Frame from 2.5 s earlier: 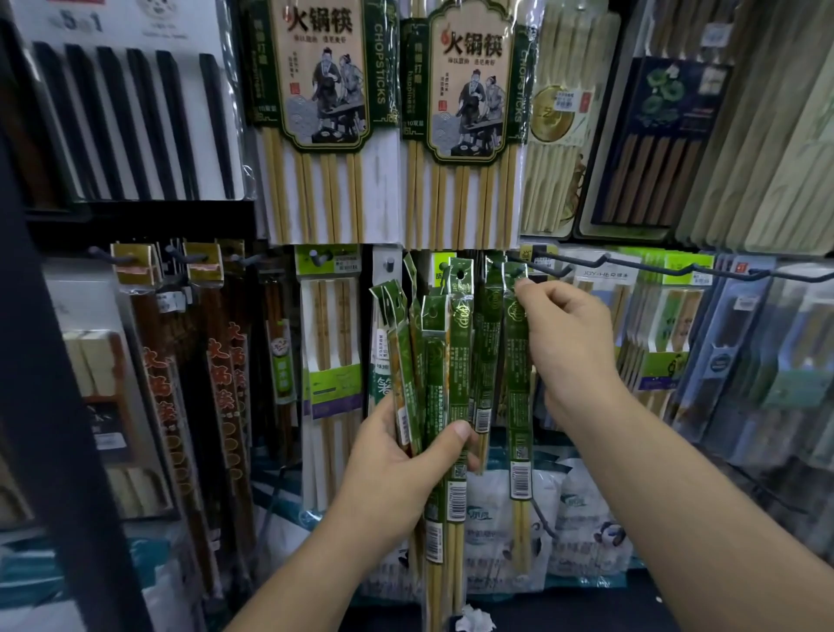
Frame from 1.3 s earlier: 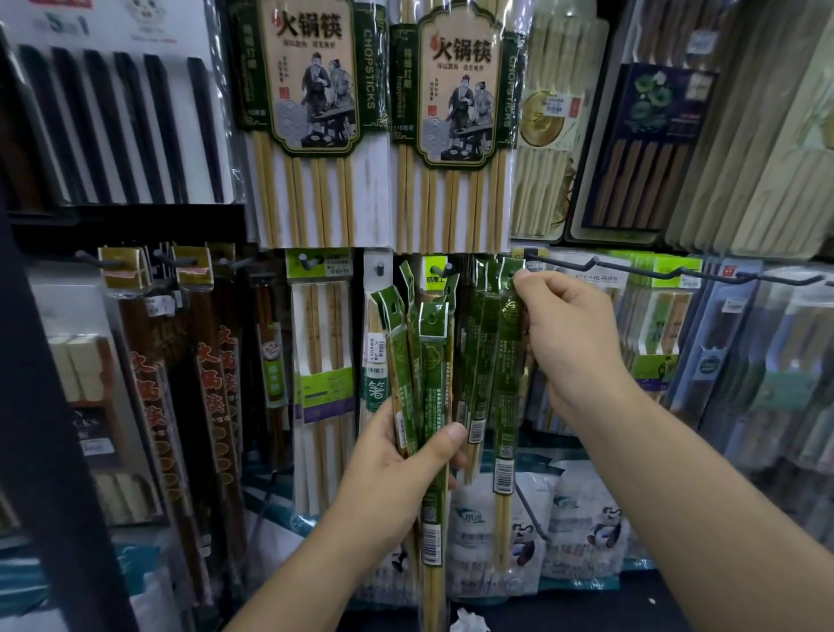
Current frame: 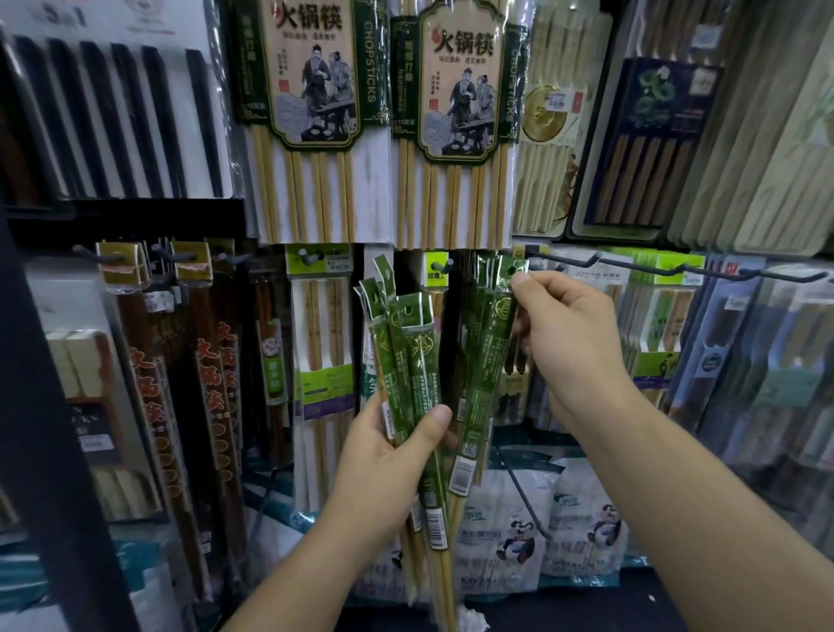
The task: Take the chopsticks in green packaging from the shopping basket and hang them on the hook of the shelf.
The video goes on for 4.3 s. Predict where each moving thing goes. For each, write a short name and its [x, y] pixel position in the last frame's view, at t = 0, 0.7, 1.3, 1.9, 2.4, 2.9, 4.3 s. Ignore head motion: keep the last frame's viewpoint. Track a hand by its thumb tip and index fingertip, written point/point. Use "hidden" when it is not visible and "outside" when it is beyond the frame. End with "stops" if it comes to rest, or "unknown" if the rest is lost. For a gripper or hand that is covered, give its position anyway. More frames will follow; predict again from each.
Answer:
green chopstick pack: [478, 401] [489, 368] [489, 368] hidden hidden hidden hidden
green chopstick pack: hidden [440, 454] [463, 432] [508, 398] [487, 367] hidden hidden
green chopstick pack: hidden hidden hidden [427, 450] [433, 451] [466, 431] [477, 406]
left hand: [444, 410]/[436, 403] [449, 421]/[448, 412] [456, 417]/[449, 401] [440, 410]/[442, 377] [458, 425]/[441, 414] [453, 418]/[448, 411] [442, 409]/[456, 406]
right hand: [516, 272]/[499, 293] [511, 293]/[511, 312] [482, 316]/[475, 335] [526, 271]/[521, 306] [523, 292]/[517, 319] [489, 307]/[479, 322] [507, 286]/[494, 304]

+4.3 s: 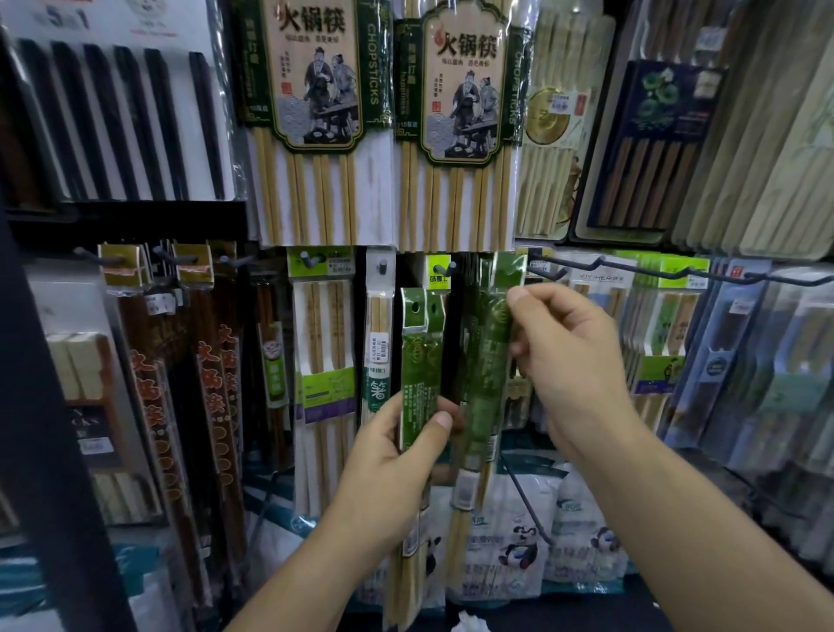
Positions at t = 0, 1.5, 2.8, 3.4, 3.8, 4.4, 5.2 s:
bunch of green chopstick packs: [414, 437] [419, 444] [431, 446] [423, 438] [426, 445] [433, 451] hidden
green chopstick pack: [480, 410] [493, 377] [493, 377] hidden hidden hidden hidden
green chopstick pack: hidden [438, 451] [445, 447] [505, 400] [503, 399] [517, 368] [517, 368]
green chopstick pack with orange print: hidden hidden [427, 440] [427, 435] [431, 438] [443, 434] [553, 390]
left hand: [444, 414]/[458, 410] [451, 416]/[454, 409] [455, 415]/[462, 412] [444, 408]/[459, 412] [453, 411]/[469, 416] [458, 410]/[481, 419] [469, 419]/[495, 425]
right hand: [510, 289]/[497, 308] [510, 307]/[514, 325] [508, 309]/[495, 334] [522, 276]/[514, 302] [524, 277]/[518, 304] [510, 318]/[496, 336] [575, 273]/[561, 293]

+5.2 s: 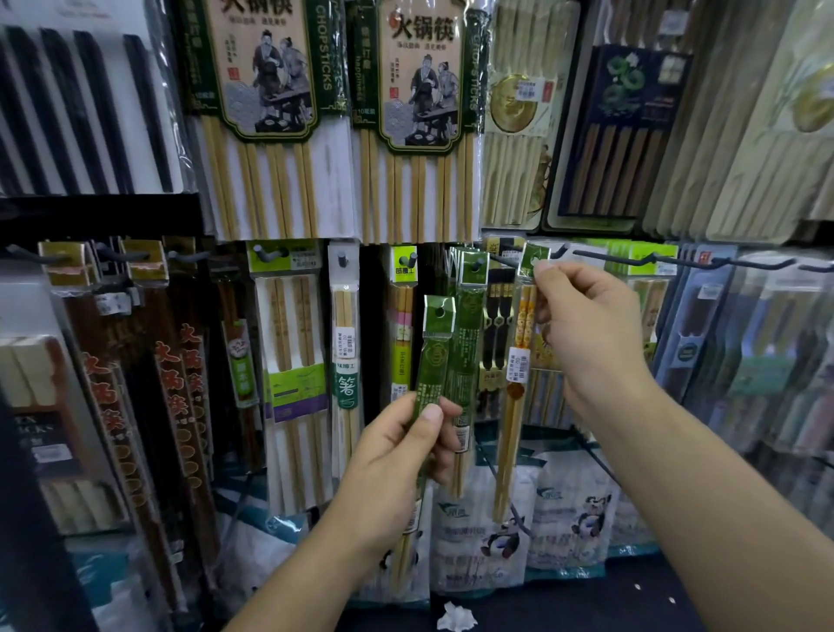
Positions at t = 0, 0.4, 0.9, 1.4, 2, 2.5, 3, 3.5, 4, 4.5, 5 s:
green chopstick pack with orange print: [516, 381] [510, 377] [503, 370] [503, 370] [503, 370] [503, 370] hidden hidden hidden hidden hidden
green chopstick pack: [420, 443] [422, 444] [427, 456] [501, 390] [512, 388] [506, 375] [493, 381] hidden hidden hidden hidden
left hand: [436, 412]/[462, 417] [442, 410]/[470, 417] [438, 416]/[457, 432] [518, 341]/[529, 367] [526, 343]/[528, 374] [521, 408]/[505, 403] outside outside outside outside outside
right hand: [539, 262]/[526, 282] [537, 258]/[522, 289] [538, 280]/[523, 295] [543, 266]/[537, 283] [543, 255]/[540, 294] [534, 283]/[530, 304] outside outside outside outside outside

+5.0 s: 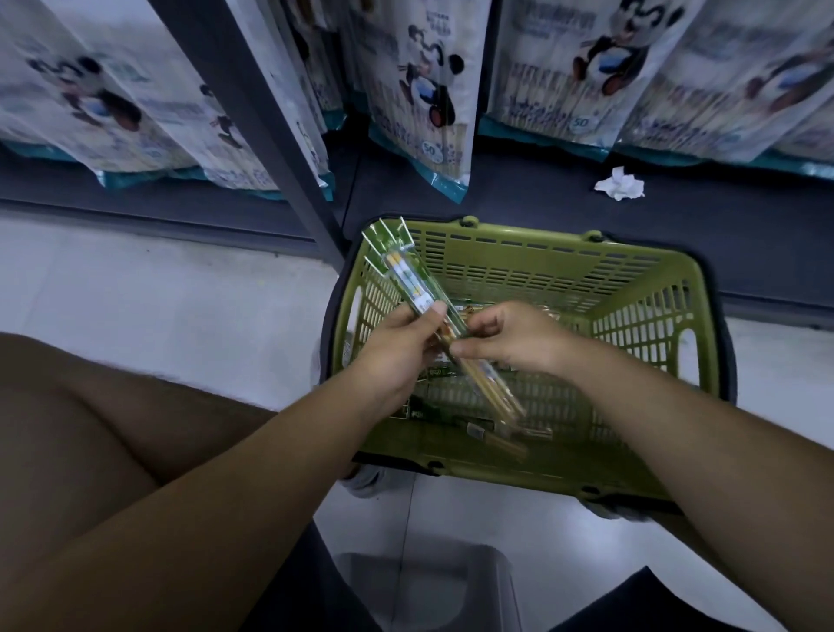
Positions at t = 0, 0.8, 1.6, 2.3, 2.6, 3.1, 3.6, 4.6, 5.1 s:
bunch of green chopstick packs: [446, 326] [371, 299] [371, 296] [390, 325] [399, 328] [378, 320] [381, 318] [401, 323] [397, 333]
left hand: [437, 309]/[446, 313] [377, 277]/[382, 292] [376, 277]/[383, 289] [395, 297]/[398, 297] [418, 298]/[408, 296] [388, 296]/[390, 295] [392, 297]/[394, 292] [405, 285]/[377, 280] [409, 292]/[389, 284]
right hand: [447, 350]/[456, 346] [480, 430]/[478, 417] [473, 433]/[476, 423] [445, 343]/[449, 332] [398, 354]/[401, 338] [479, 376]/[475, 337] [490, 370]/[481, 354] [391, 341]/[403, 332] [476, 358]/[483, 324]

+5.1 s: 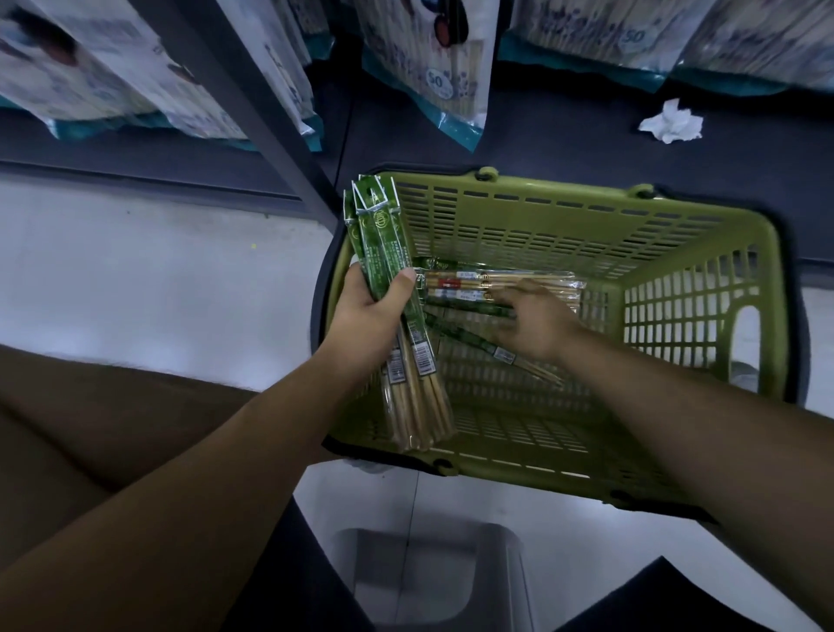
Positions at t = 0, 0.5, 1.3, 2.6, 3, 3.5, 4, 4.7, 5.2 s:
bunch of green chopstick packs: [397, 313] [399, 309] [433, 293] hidden hidden hidden hidden hidden hidden
left hand: [411, 264]/[389, 252] [415, 264]/[397, 251] [470, 236]/[401, 225] unknown
right hand: [490, 334]/[497, 293] [503, 338]/[500, 322] [476, 307]/[498, 314] unknown

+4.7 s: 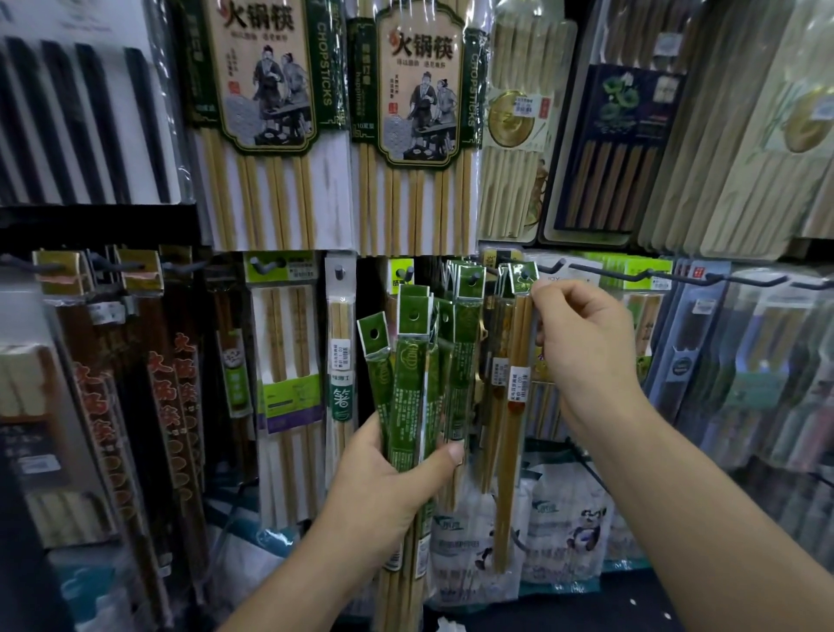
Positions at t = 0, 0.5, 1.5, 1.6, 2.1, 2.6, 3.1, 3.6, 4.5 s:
green pack of brown chopsticks: [515, 410] [498, 388] [498, 388] [498, 388] hidden hidden hidden hidden hidden
green chopstick pack: hidden hidden [522, 421] [521, 421] [497, 381] stops
green chopstick pack with pale blue print: hidden hidden hidden hidden hidden [435, 463] [489, 429] [529, 415] [511, 396]
left hand: [459, 448]/[434, 418] [467, 449]/[454, 420] [462, 451]/[441, 436] [463, 453]/[437, 436] [470, 433]/[452, 435] [474, 442]/[458, 417] [444, 422]/[437, 443] [448, 430]/[438, 448] [455, 435]/[440, 444]
right hand: [538, 281]/[526, 312] [454, 356]/[458, 369] [531, 285]/[521, 320] [530, 289]/[522, 324] [492, 326]/[498, 337] [444, 359]/[447, 369] [531, 280]/[517, 309] [531, 278]/[533, 308] [535, 283]/[548, 323]

